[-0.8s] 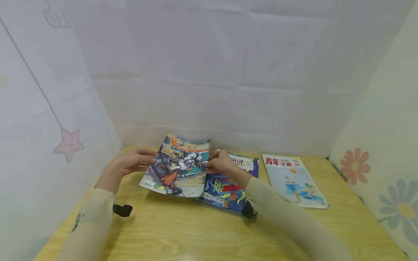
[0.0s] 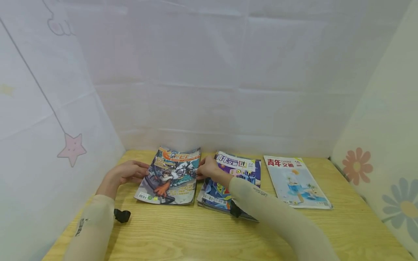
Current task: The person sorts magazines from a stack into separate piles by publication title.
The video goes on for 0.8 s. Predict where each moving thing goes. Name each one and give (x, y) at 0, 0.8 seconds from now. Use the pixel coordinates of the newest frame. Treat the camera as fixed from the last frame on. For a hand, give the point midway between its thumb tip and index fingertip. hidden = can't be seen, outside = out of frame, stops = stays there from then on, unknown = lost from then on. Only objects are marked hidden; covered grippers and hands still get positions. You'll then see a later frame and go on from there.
left hand: (144, 170) (158, 162)
right hand: (192, 169) (202, 165)

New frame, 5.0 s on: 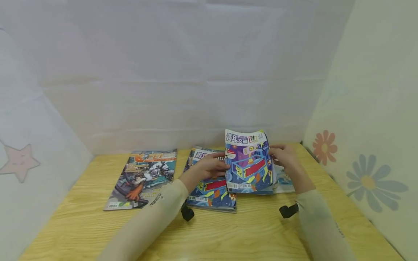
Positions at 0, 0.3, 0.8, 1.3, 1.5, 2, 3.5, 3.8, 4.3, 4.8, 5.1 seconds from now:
purple cartoon cover magazine: (249, 162) (261, 159) (269, 163) (270, 164) (266, 170) stops
purple cartoon cover magazine: (212, 182) (212, 182) (212, 182) (212, 182) (212, 182) (212, 182) (211, 180) (211, 179) (215, 178) (218, 175) (227, 170)
left hand: (223, 160) (234, 160) (245, 164) (248, 173) (245, 172) (233, 160) (187, 170) (185, 171) (192, 166) (193, 164) (200, 160)
right hand: (264, 149) (275, 145) (281, 150) (284, 158) (285, 158) (262, 153) (230, 175) (230, 176) (232, 175) (235, 169) (242, 163)

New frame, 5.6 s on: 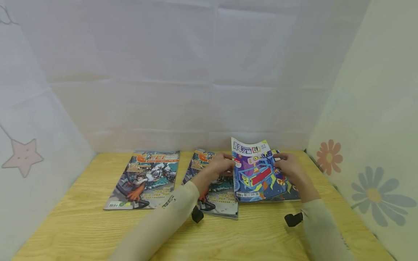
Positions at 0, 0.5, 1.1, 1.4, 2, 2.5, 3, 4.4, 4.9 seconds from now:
purple cartoon cover magazine: (257, 171) (271, 171) (273, 173) stops
comic magazine with orange title: (212, 186) (212, 186) (212, 186) (212, 186) (212, 186) (212, 186) (212, 186) (210, 180) (201, 175)
left hand: (228, 162) (242, 168) (247, 170) (244, 165) (224, 153) (200, 157) (185, 163) (183, 172) (174, 166)
right hand: (269, 159) (284, 159) (286, 166) (285, 166) (270, 153) (245, 164) (236, 173) (233, 177) (226, 169)

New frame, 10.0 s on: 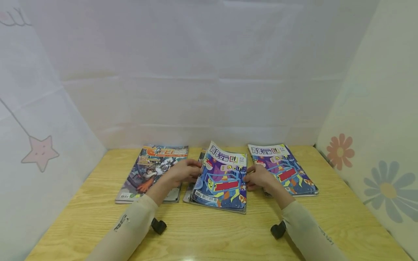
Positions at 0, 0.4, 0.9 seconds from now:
purple cartoon cover magazine: (221, 176) (220, 173) (223, 163)
left hand: (197, 167) (197, 166) (199, 156)

